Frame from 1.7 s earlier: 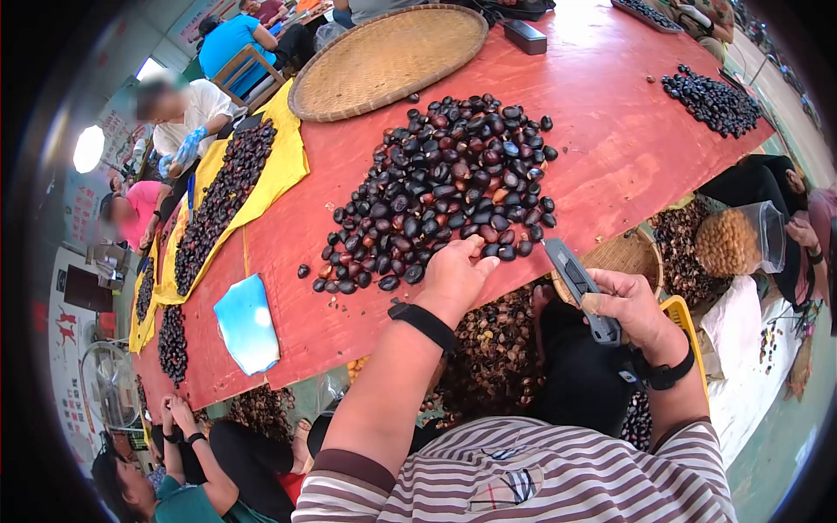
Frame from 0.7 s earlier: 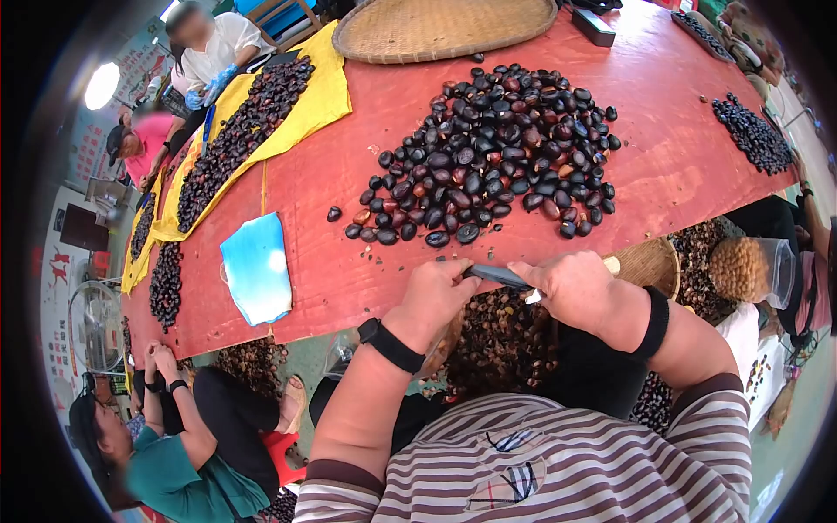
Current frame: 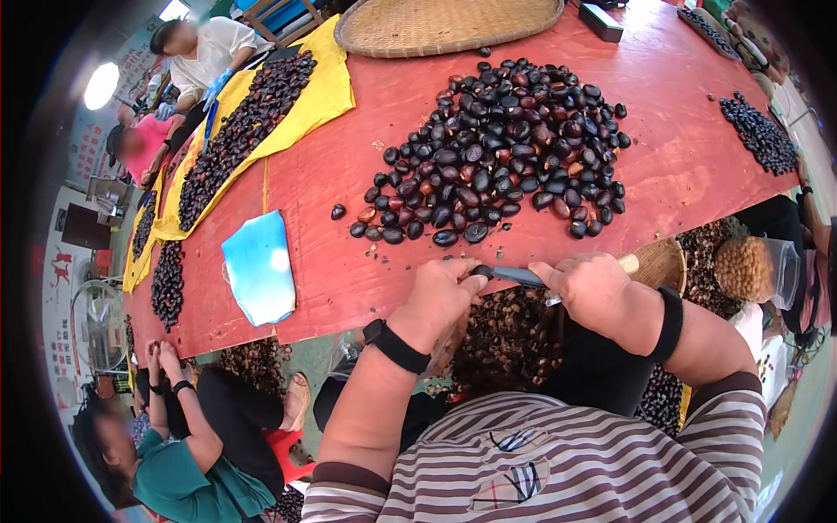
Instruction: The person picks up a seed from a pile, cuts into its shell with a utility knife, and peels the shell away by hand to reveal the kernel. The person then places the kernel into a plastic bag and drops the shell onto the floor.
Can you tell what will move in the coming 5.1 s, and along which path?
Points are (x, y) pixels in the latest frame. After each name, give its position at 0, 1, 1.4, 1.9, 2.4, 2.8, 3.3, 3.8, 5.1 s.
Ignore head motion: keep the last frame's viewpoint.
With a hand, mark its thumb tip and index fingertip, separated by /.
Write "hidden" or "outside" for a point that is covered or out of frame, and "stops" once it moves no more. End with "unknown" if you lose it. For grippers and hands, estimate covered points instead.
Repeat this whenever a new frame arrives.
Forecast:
gray utility knife: (519, 276) (505, 255) stops
small metal peeling tool with pale handle: (555, 299) (561, 303) (531, 318) (526, 320) (526, 320) hidden hidden hidden (547, 315)
dark seed: (480, 273) (483, 296) (503, 305) (508, 309) (509, 310) (506, 309) (509, 309) (514, 307) (520, 340)
left hand: (482, 280)/(484, 270) (482, 310)/(484, 286) (501, 319)/(506, 291) (509, 323)/(516, 301) (511, 322)/(515, 302) (507, 318)/(513, 303) (509, 317)/(519, 307) (512, 317)/(520, 303) (520, 352)/(528, 330)
right hand: (567, 290)/(542, 267) (561, 335)/(547, 295) (535, 335)/(520, 297) (531, 333)/(513, 300) (530, 334)/(513, 302) (521, 326)/(508, 298) (521, 317)/(516, 301) (528, 320)/(518, 306) (554, 328)/(547, 307)

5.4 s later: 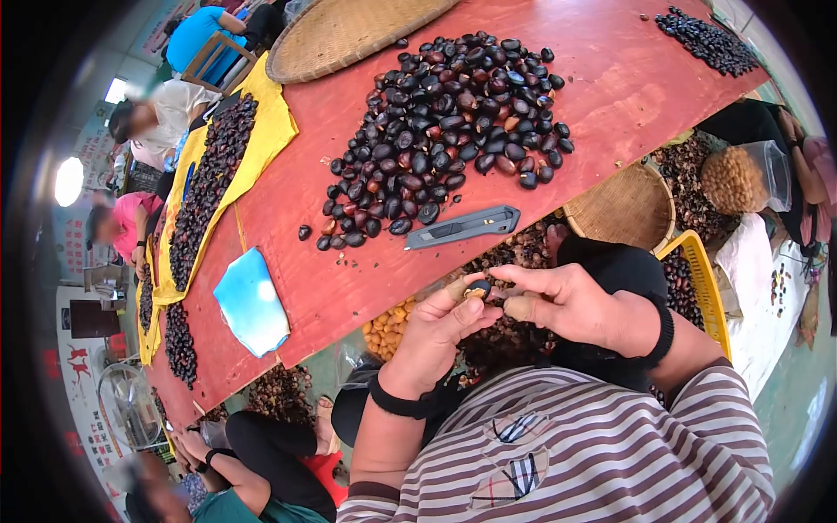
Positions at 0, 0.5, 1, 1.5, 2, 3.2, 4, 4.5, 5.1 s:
small metal peeling tool with pale handle: (507, 292) (507, 290) (507, 289) (507, 288) (507, 295) hidden (510, 285) (484, 301) (482, 296)
dark seed: (477, 289) (479, 292) (487, 295) (485, 290) (486, 303) (514, 370) (513, 329) (459, 299) (454, 296)
left hand: (476, 301)/(484, 276) (480, 305)/(483, 279) (489, 310)/(491, 287) (491, 307)/(491, 279) (494, 315)/(496, 295) (523, 390)/(513, 389) (520, 346)/(527, 333) (472, 315)/(470, 278) (466, 303)/(472, 283)
right hand: (513, 308)/(493, 275) (501, 307)/(480, 277) (507, 303)/(489, 284) (513, 305)/(489, 279) (509, 311)/(488, 295) (529, 375)/(510, 370) (511, 301)/(489, 280) (488, 319)/(458, 287) (484, 308)/(459, 287)

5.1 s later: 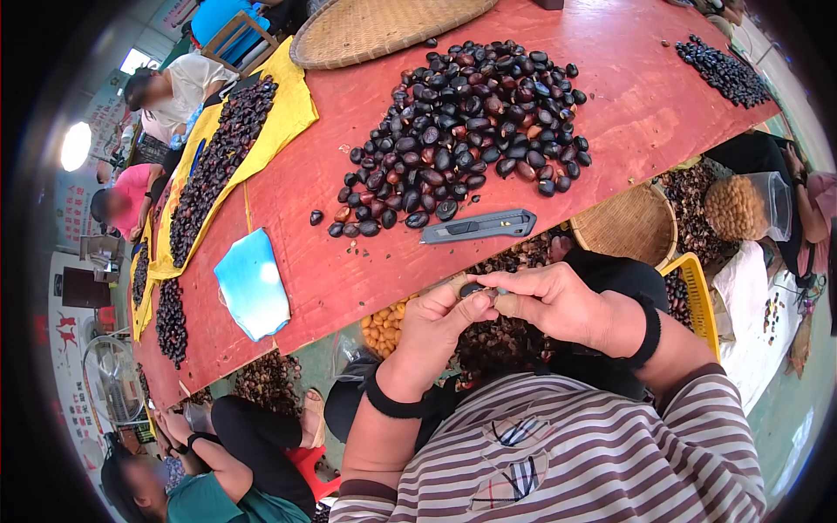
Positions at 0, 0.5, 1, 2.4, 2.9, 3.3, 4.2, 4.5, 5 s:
gray utility knife: (479, 226) (479, 226) (479, 226) (479, 226) (491, 232) (618, 226) (510, 230) (505, 231) (515, 231)
small metal peeling tool with pale handle: (501, 292) (501, 294) (504, 331) (529, 259) (510, 234) (641, 233) (546, 238) (541, 245) (550, 238)
dark seed: (472, 290) (476, 301) (486, 336) (428, 317) hidden hidden hidden hidden hidden
dark seed: (545, 187) (545, 187) (545, 187) (545, 187) (545, 187) (550, 189) (471, 228) stops
left hand: (484, 298)/(490, 280) (486, 307)/(494, 293) (503, 347)/(507, 341) (436, 322)/(440, 304) (429, 304)/(426, 286) (553, 203)/(548, 177) (483, 239)/(472, 218) (481, 239)/(472, 221) (473, 238)/(465, 222)
right hand: (501, 304)/(479, 281) (497, 307)/(483, 288) (512, 341)/(489, 331) (531, 274)/(525, 246) (521, 249)/(517, 229) (636, 248)/(637, 235) (553, 237)/(532, 218) stops

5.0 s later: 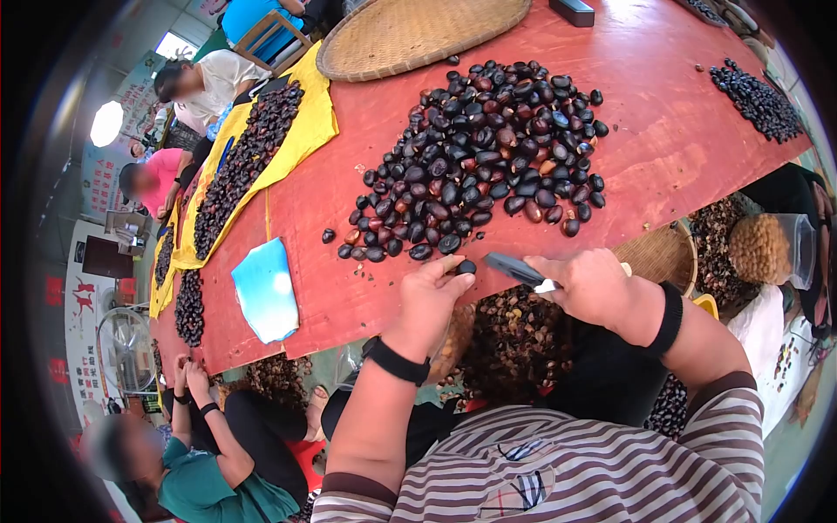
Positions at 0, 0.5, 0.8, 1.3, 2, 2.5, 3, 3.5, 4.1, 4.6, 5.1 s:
gray utility knife: (518, 271) (497, 259) stops
small metal peeling tool with pale handle: (547, 286) (514, 294) (486, 326) (481, 342) (489, 341) (497, 358) (506, 377) (500, 367) (493, 354) (499, 354) (505, 354)
dark seed: (466, 268) (446, 293) (459, 310) (460, 327) (473, 334) (486, 333) (490, 380) (490, 387) (472, 347) (475, 349) (489, 358)
left hand: (471, 278)/(466, 259) (447, 305)/(444, 282) (458, 325)/(459, 297) (463, 344)/(462, 314) (477, 343)/(482, 325) (486, 341)/(493, 326) (496, 388)/(497, 398) (497, 405)/(494, 401) (478, 360)/(488, 337) (482, 357)/(494, 338) (493, 372)/(506, 352)
right hand: (551, 287)/(537, 262) (511, 308)/(495, 263) (496, 347)/(475, 309) (483, 361)/(466, 321) (493, 351)/(476, 323) (497, 345)/(489, 322) (508, 391)/(493, 373) (505, 398)/(491, 388) (502, 373)/(486, 339) (500, 365)/(480, 339) (507, 368)/(492, 344)

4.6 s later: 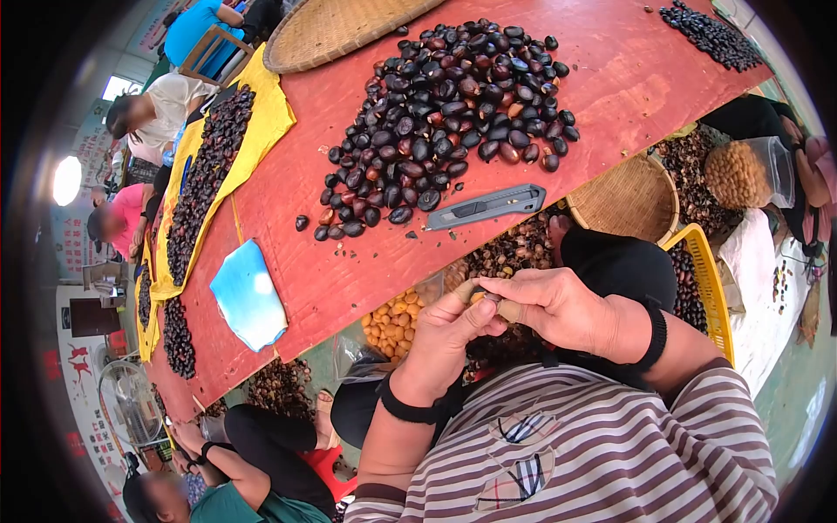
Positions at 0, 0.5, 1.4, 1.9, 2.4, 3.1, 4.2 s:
small metal peeling tool with pale handle: (506, 297) (513, 296) hidden hidden (555, 298) (500, 315) hidden
dark seed: (479, 298) (496, 305) (510, 337) (489, 310) (507, 336) (479, 318) (499, 353)
left hand: (489, 304)/(496, 284) (503, 318)/(512, 296) (518, 354)/(524, 340) (500, 320)/(504, 318) (517, 350)/(520, 329) (489, 330)/(491, 304) (507, 368)/(509, 365)
right hand: (509, 310)/(483, 284) (518, 310)/(496, 288) (528, 338)/(513, 331) (511, 317)/(489, 303) (515, 287)/(494, 274) (508, 332)/(481, 308) (517, 353)/(491, 345)

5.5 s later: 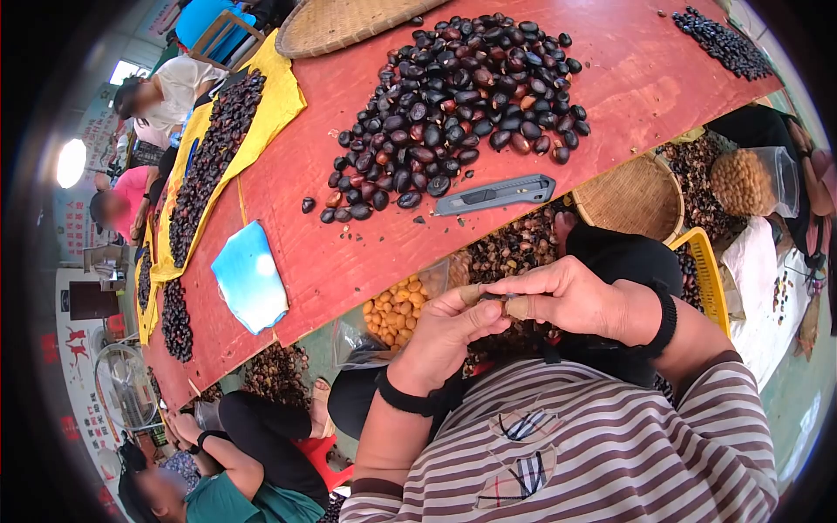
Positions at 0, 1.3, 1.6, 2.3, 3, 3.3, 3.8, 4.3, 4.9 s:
gray utility knife: (494, 195) (583, 188) (626, 186) (503, 208) (486, 207) (505, 213) (492, 177) (503, 175) (503, 175)
small metal peeling tool with pale handle: (509, 298) (611, 196) (649, 198) (537, 220) (517, 227) (534, 232) (513, 170) (530, 219) (482, 271)
reddish-brown seed: (519, 144) (519, 144) (525, 143) (453, 208) (449, 207) (452, 208) (448, 219) (468, 229) (458, 264)
left hand: (492, 305)/(499, 288) (522, 147)/(512, 142) (532, 147)/(516, 140) (459, 216)/(456, 202) (454, 218)/(449, 203) (454, 214)/(451, 200) (451, 226)/(447, 212) (467, 241)/(469, 221) (460, 276)/(464, 248)
right hand: (512, 313)/(491, 293) (611, 213)/(612, 201) (636, 214)/(630, 193) (540, 228)/(523, 200) (536, 222)/(505, 195) (548, 229)/(524, 207) (515, 169)/(499, 140) (538, 249)/(513, 199) (489, 291)/(462, 251)

